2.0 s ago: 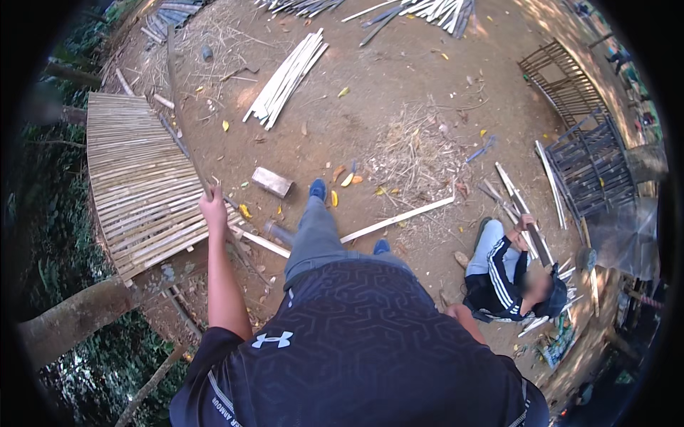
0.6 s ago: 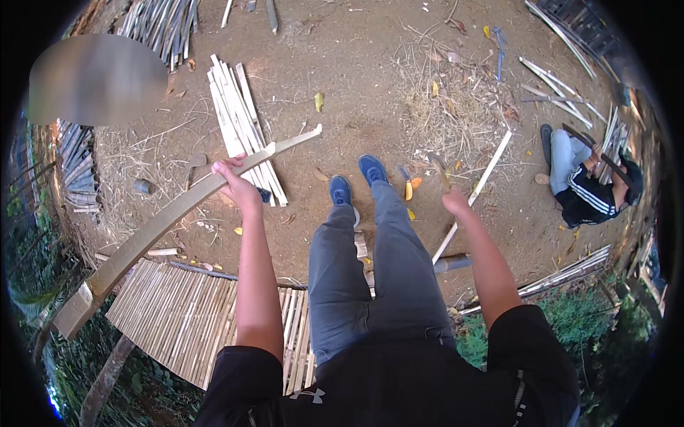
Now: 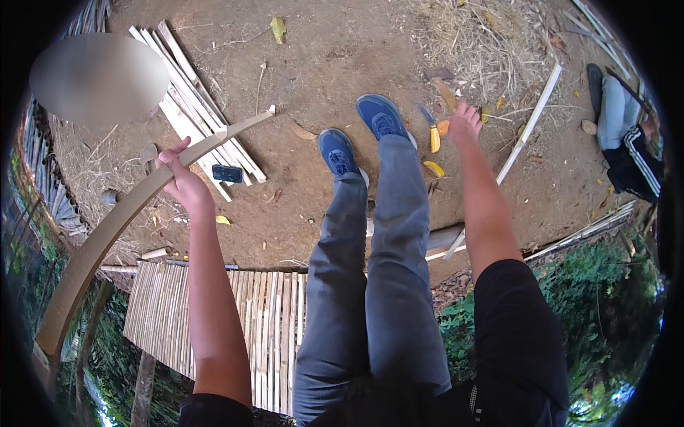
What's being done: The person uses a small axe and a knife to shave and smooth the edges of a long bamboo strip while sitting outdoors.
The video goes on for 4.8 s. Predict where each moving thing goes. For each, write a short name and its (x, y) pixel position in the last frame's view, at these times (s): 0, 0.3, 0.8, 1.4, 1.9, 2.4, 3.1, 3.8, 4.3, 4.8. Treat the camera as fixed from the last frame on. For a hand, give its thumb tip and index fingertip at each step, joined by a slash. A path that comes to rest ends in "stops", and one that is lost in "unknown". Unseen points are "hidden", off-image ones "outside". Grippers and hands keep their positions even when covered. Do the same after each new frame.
long bamboo strip: (144, 191) (134, 219) (121, 220) (141, 179) (168, 53) (156, 97) (150, 166) (183, 172) (197, 161) (203, 165)
small axe with wooden handle: (448, 96) (450, 96) (450, 96) (450, 96) (450, 96) (450, 89) (452, 85) (387, 69) (379, 76) (367, 81)
left hand: (161, 152)/(180, 147) (147, 179)/(169, 167) (141, 167)/(161, 159) (176, 124)/(195, 125) (170, 31)/(186, 39) unknown
right hand: (451, 119)/(464, 103) (419, 237)/(432, 237) (385, 388)/(402, 382) (363, 378)/(378, 370) (500, 152)/(495, 151) (459, 109)/(467, 98) (460, 98)/(462, 91) (397, 90)/(397, 79) (385, 95)/(387, 87) (371, 97)/(377, 90)

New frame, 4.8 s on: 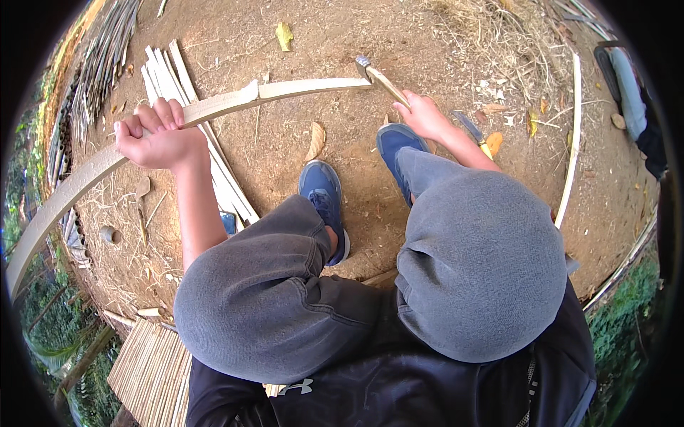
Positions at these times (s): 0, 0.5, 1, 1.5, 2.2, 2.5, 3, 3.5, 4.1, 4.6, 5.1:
small axe with wooden handle: (387, 84) (374, 88) (365, 85) (367, 58) (405, 69) (403, 38) (388, 69) (389, 69) (377, 65) (385, 75) (379, 83)
left hand: (120, 125)/(141, 130) (121, 119)/(150, 127) (121, 121)/(147, 130) (118, 121)/(146, 130) (130, 98)/(157, 109) (122, 112)/(152, 122) (125, 130)/(149, 136) (126, 128)/(151, 135) (127, 117)/(154, 127) (127, 109)/(154, 122) (130, 100)/(155, 113)
right hand: (395, 103)/(401, 99) (391, 110)/(398, 106) (388, 108)/(396, 105) (382, 88)/(390, 86) (412, 89)/(422, 87) (409, 66)/(412, 68) (399, 95)/(406, 90) (399, 93)/(407, 91) (395, 96)/(402, 94) stops

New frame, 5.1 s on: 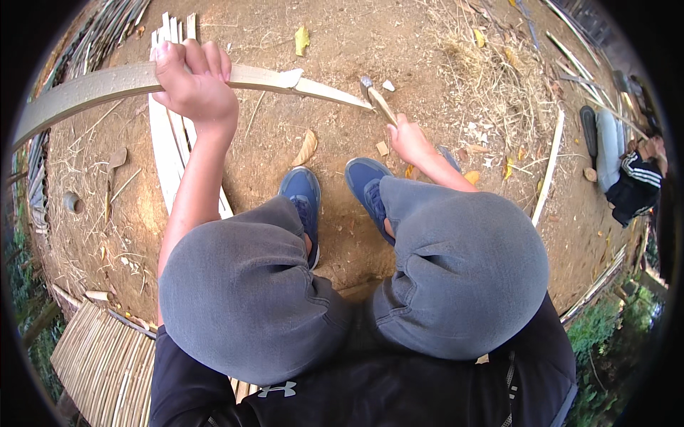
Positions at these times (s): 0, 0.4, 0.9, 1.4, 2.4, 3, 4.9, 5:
long bamboo strip: (155, 76) (147, 78) (152, 70) (155, 70) (161, 56) (153, 59) stops
small axe with wooden handle: (381, 102) (379, 90) (407, 91) (380, 103) (380, 110) (391, 96) (385, 110) (397, 104)
right hand: (393, 120)/(400, 119) (392, 115)/(399, 117) (400, 117)/(406, 119) (391, 123)/(397, 124) (390, 127)/(398, 130) (386, 117)/(393, 115) (389, 136)/(396, 137) (398, 129)/(404, 129)

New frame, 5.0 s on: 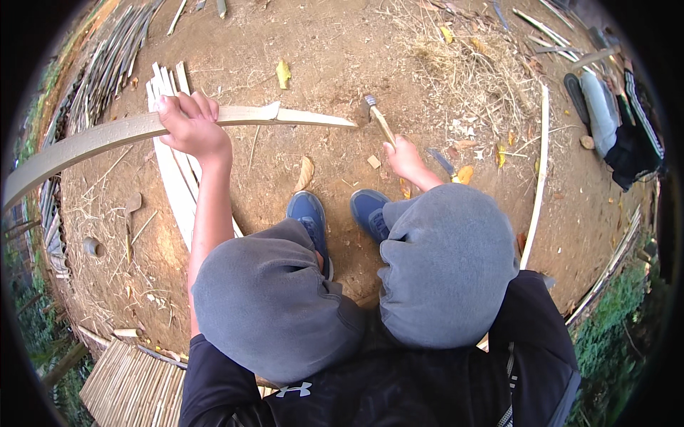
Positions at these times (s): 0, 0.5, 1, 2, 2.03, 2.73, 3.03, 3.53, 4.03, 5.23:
long bamboo strip: (158, 124) (149, 103) (132, 99) (89, 136) (89, 135) (95, 71) (49, 96) (31, 146) (71, 218) (98, 211)
small axe with wooden handle: (382, 121) (424, 98) (397, 110) (383, 79) (382, 87) (329, 52) outside (357, 64) (350, 101) (309, 105)
left hand: (162, 95)/(186, 116) (157, 74)/(187, 91) (176, 59)/(151, 55) (74, 116)/(101, 127) (73, 115)/(101, 126) (87, 46)/(93, 43) unknown
right hand: (387, 144)/(394, 143) (419, 122)/(420, 123) (396, 130)/(399, 132) (391, 106)/(388, 98) (390, 112)/(388, 103) (345, 78)/(344, 73) (364, 8)/(375, 13) (368, 103)/(364, 99) (366, 146)/(363, 132) (315, 147)/(326, 136)

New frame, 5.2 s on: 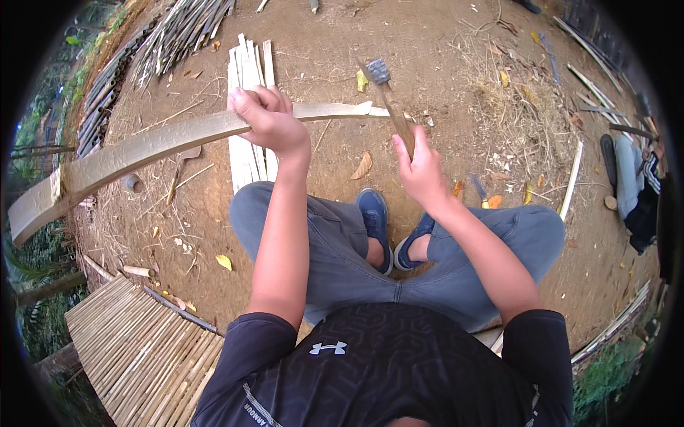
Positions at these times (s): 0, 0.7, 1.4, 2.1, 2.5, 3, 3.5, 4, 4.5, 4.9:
long bamboo strip: (224, 124) (234, 69) (237, 53) (240, 64) (249, 60) (257, 52) (256, 57) (255, 56) (277, 46) (257, 54)
small axe with wooden handle: (395, 111) (431, 64) (404, 71) (385, 80) (393, 91) (411, 74) (390, 97) (400, 71) (392, 98) (389, 102)
left hand: (235, 90)/(260, 113) (246, 44)/(272, 61) (252, 36)/(281, 50) (253, 39)/(279, 54) (258, 37)/(285, 50) (262, 36)/(291, 51) (264, 34)/(295, 48) (259, 38)/(288, 54) (265, 37)/(296, 49) (259, 37)/(288, 53)
right hand: (393, 141)/(401, 137) (415, 105)/(421, 104) (405, 108)/(411, 109) (397, 112)/(406, 112) (402, 116)/(411, 116) (403, 117)/(413, 115) (404, 122)/(414, 119) (402, 112)/(413, 112) (401, 122)/(411, 121) (399, 126)/(410, 125)

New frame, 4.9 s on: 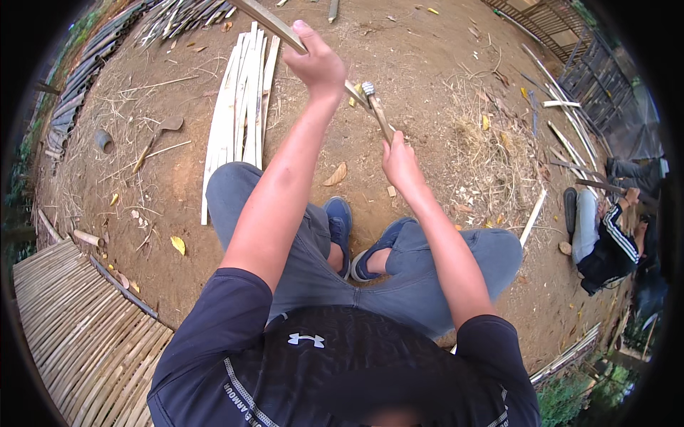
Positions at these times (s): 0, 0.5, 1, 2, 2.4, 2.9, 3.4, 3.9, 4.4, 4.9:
long bamboo strip: (289, 35) (264, 37) (281, 36) (276, 43) (283, 50) (264, 32) (264, 20) (268, 21) (375, 6) outside
small axe with wooden handle: (381, 116) (386, 99) (400, 96) (399, 89) (409, 106) (439, 117) (461, 134) (422, 128) (446, 128) (400, 105)
left hand: (298, 21)/(315, 45) (284, 20)/(300, 38) (295, 20)/(299, 26) (298, 34)/(304, 33) (312, 41)/(318, 40) (298, 14)/(300, 11) outside/(255, 0) outside/(268, 11) outside outside
right hand: (384, 140)/(394, 141) (388, 127)/(398, 130) (389, 128)/(396, 130) (395, 124)/(404, 123) (407, 133)/(414, 137) (429, 131)/(426, 136) (451, 135)/(449, 142) (420, 145)/(419, 149) (438, 145)/(436, 145) (401, 130)/(404, 131)

